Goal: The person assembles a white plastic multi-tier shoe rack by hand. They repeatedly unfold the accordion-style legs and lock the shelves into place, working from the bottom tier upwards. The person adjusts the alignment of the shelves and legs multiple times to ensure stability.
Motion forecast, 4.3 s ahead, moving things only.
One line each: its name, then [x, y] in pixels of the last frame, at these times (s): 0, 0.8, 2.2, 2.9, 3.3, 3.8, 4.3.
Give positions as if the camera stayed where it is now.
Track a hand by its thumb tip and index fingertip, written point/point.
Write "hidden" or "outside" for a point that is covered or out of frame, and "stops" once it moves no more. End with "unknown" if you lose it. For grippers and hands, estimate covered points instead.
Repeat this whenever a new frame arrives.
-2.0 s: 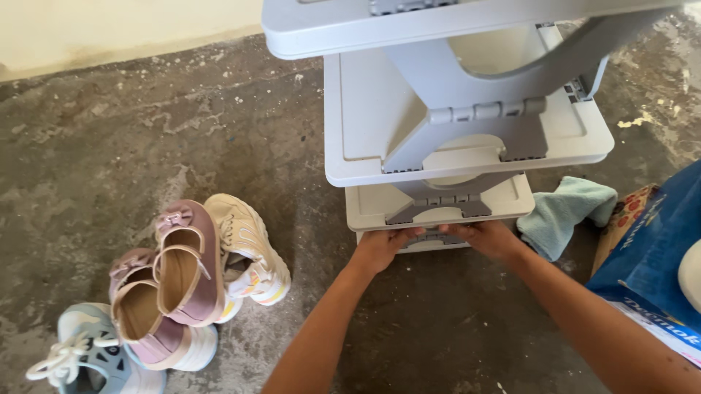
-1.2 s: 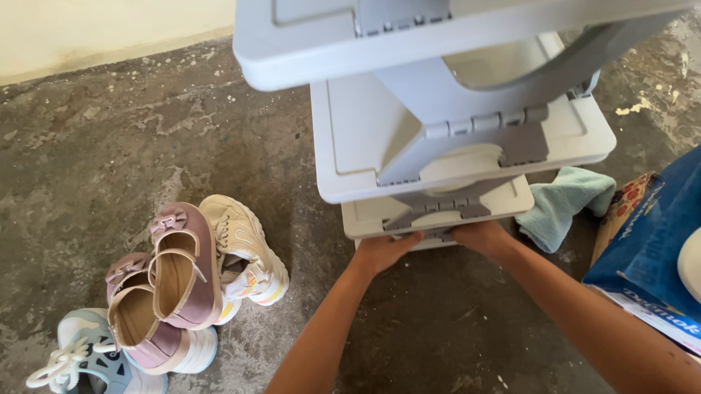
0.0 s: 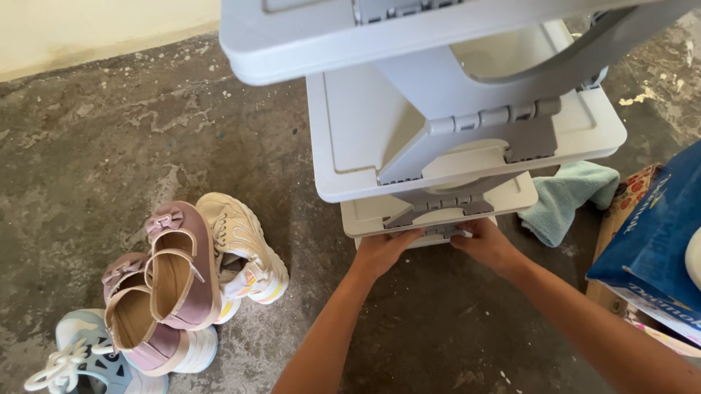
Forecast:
white and gray folding shoe rack: [455, 120] [463, 125] [469, 125] [473, 120] [463, 107] [459, 94] [463, 98]
left hand: [421, 230]/[416, 216] [433, 243]/[423, 221] [433, 227]/[423, 214] [437, 232]/[422, 217] [310, 194]/[338, 196] [383, 213]/[385, 214] [361, 182]/[365, 180]
right hand: [455, 240]/[450, 222] [446, 243]/[446, 214] [453, 243]/[451, 221] [464, 246]/[457, 221] [522, 204]/[492, 208] [542, 139]/[514, 153] [450, 243]/[435, 249]

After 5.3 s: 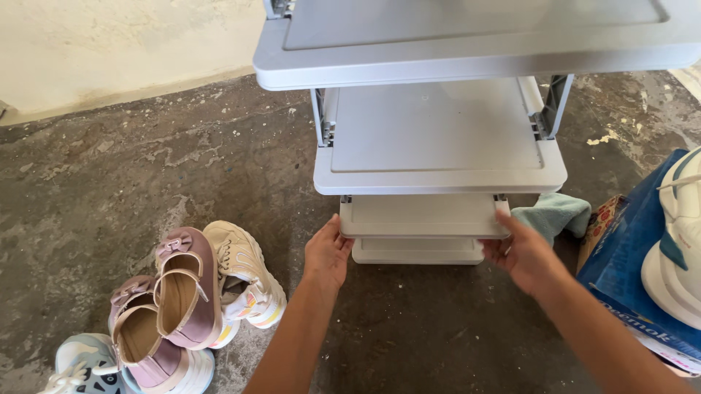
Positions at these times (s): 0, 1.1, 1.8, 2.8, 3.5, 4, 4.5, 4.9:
white and gray folding shoe rack: [438, 126] [443, 131] [428, 132] [454, 148] [452, 151] [452, 163] [455, 162] [463, 160]
left hand: [333, 217]/[340, 215] [339, 197]/[355, 195] [344, 219]/[365, 222] [380, 232]/[387, 230] [410, 271]/[403, 255] [405, 268]/[403, 259] [413, 288]/[407, 260] [408, 272]/[407, 260]
right hand: [502, 213]/[493, 219] [453, 234]/[460, 224] [497, 197]/[493, 195] [462, 269]/[461, 249] [455, 277]/[445, 261] [448, 269]/[438, 257] [452, 265]/[447, 247] [464, 269]/[453, 257]

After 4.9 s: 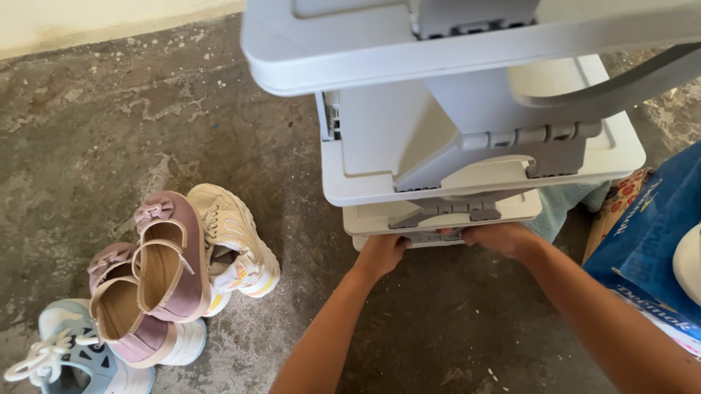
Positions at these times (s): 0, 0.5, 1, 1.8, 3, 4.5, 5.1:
white and gray folding shoe rack: [476, 123] [478, 122] [479, 126] [481, 121] [445, 97] [445, 99] [456, 104]
left hand: [408, 244]/[407, 230] [428, 242]/[417, 224] [427, 225]/[415, 213] [415, 223]/[406, 213] [355, 217]/[347, 216] [374, 206]/[372, 201] [379, 206]/[382, 208]
right hand: [468, 242]/[457, 229] [458, 243]/[450, 228] [452, 240]/[439, 232] [458, 242]/[450, 229] [522, 177]/[510, 186] [435, 224]/[425, 231] [449, 223]/[442, 225]

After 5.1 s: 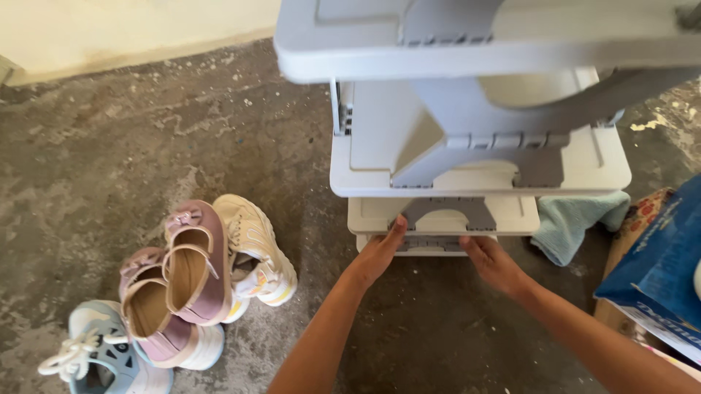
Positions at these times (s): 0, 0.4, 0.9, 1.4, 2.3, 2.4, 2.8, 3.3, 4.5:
white and gray folding shoe rack: [473, 126] [466, 119] [476, 122] [461, 114] [453, 116] [446, 118] [436, 122] [428, 120] [456, 119]
left hand: [398, 220]/[400, 224] [402, 220]/[405, 220] [418, 229]/[415, 224] [418, 219]/[412, 217] [390, 244]/[397, 246] [407, 251]/[412, 252] [345, 209]/[347, 207] [341, 202]/[358, 209] [416, 236]/[411, 231]
right hand: [465, 240]/[458, 242] [465, 235]/[455, 242] [473, 239]/[462, 242] [468, 230]/[462, 241] [538, 175]/[513, 187] [538, 165]/[514, 182] [479, 254]/[465, 255] [479, 239]/[472, 242] [460, 241]/[456, 251]

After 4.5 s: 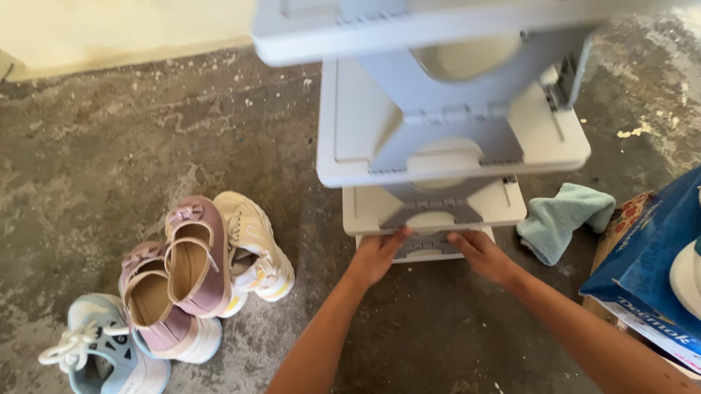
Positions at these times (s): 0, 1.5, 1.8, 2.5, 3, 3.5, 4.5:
white and gray folding shoe rack: [449, 118] [454, 116] [459, 120] [466, 115] [477, 118] [477, 117] [467, 129]
left hand: [409, 230]/[405, 227] [421, 242]/[422, 244] [366, 199]/[371, 203] [432, 253]/[428, 235] [442, 255]/[437, 233] [418, 284]/[401, 243] [432, 301]/[405, 262]
right hand: [452, 237]/[448, 247] [533, 194]/[521, 205] [465, 245]/[445, 258] [524, 202]/[515, 204] [530, 194]/[521, 199] [467, 214]/[455, 212] [464, 201]/[461, 191]

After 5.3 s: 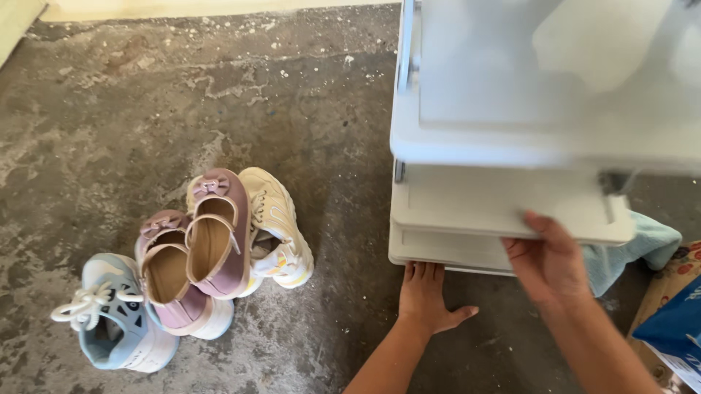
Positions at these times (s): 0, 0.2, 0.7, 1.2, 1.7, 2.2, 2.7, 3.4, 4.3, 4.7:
white and gray folding shoe rack: [526, 131] [537, 132] [548, 141] [547, 135] [531, 144] [520, 128] [554, 124] [551, 128] [508, 119] [500, 127]
left hand: [475, 313]/[434, 258] [475, 309]/[436, 250] [467, 297]/[435, 246] [362, 165]/[383, 171] [370, 162]/[391, 167] [366, 179]/[396, 183] [420, 201]/[418, 194] [424, 213]/[421, 194] [408, 200]/[408, 185] [405, 205]/[403, 195]
right hand: [530, 210]/[530, 197] [598, 181]/[588, 158] [599, 194]/[583, 175] [577, 218]/[569, 202] [694, 177]/[649, 150] [673, 119]/[632, 89] outside/[657, 90] [568, 289]/[549, 286] [476, 276]/[472, 254] [478, 280]/[470, 261]

